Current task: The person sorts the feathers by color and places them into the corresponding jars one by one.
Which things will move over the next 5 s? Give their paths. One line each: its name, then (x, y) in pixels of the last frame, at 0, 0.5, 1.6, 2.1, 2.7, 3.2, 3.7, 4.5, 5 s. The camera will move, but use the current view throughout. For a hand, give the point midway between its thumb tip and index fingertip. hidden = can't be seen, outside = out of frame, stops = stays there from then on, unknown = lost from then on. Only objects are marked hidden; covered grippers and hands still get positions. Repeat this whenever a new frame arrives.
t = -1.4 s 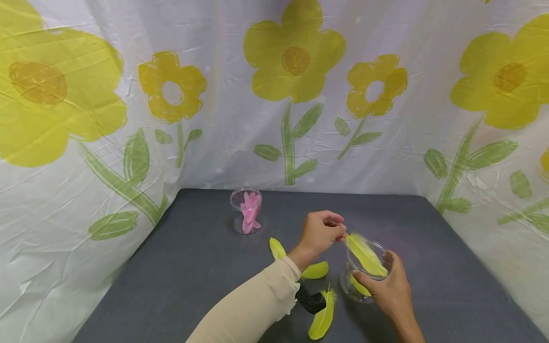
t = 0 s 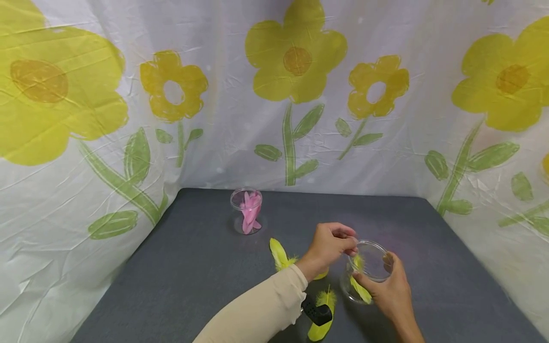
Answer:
yellow feather: (280, 255) (280, 255) (280, 255) (279, 256) (278, 255) (283, 239) (314, 228) (365, 239) (376, 259)
left hand: (352, 239) (327, 219) (267, 227) (268, 235) (266, 234) (272, 216) (300, 201) (351, 208) (365, 234)

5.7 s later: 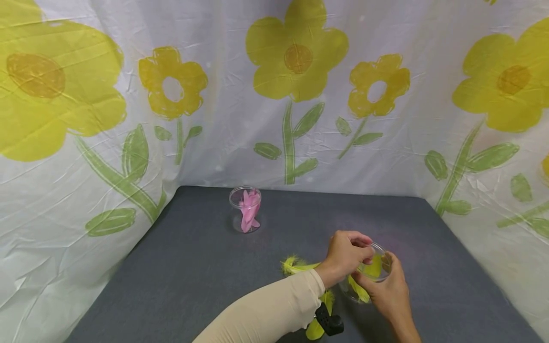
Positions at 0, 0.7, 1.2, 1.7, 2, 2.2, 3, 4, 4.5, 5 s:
yellow feather: (301, 269) (301, 269) (301, 269) (301, 269) (301, 269) (301, 269) (301, 275) (315, 258) (352, 238) (375, 252)
left hand: (368, 247) (343, 219) (313, 219) (289, 236) (280, 248) (277, 253) (279, 261) (294, 234) (324, 214) (350, 228)

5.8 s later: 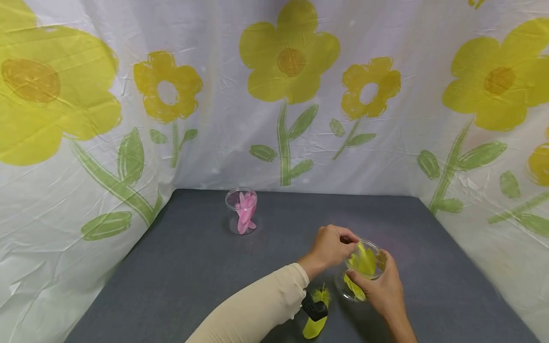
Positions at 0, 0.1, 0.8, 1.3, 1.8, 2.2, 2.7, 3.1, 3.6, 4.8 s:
yellow feather: (317, 315) (317, 315) (317, 315) (317, 315) (317, 315) (317, 315) (318, 315) (317, 315) (318, 315) (348, 233)
left hand: (352, 243) (356, 247) (344, 244) (325, 252) (319, 270) (321, 280) (323, 283) (323, 283) (323, 282) (324, 207)

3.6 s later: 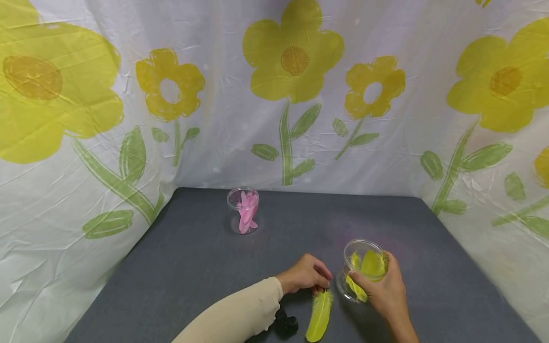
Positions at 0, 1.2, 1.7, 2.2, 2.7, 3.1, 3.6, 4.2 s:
clear plastic jar: (361, 271) (361, 272) (361, 270) (362, 270) (362, 271) (361, 270) (352, 254) (339, 226)
yellow feather: (320, 316) (352, 234) (363, 255) (363, 262) (359, 264) (356, 262) hidden hidden
left hand: (325, 283) (327, 207) (347, 227) (354, 243) (354, 243) (335, 236) (299, 232) (280, 236)
right hand: (361, 259) (361, 259) (362, 259) (362, 259) (361, 258) (360, 259) (353, 243) (339, 215)

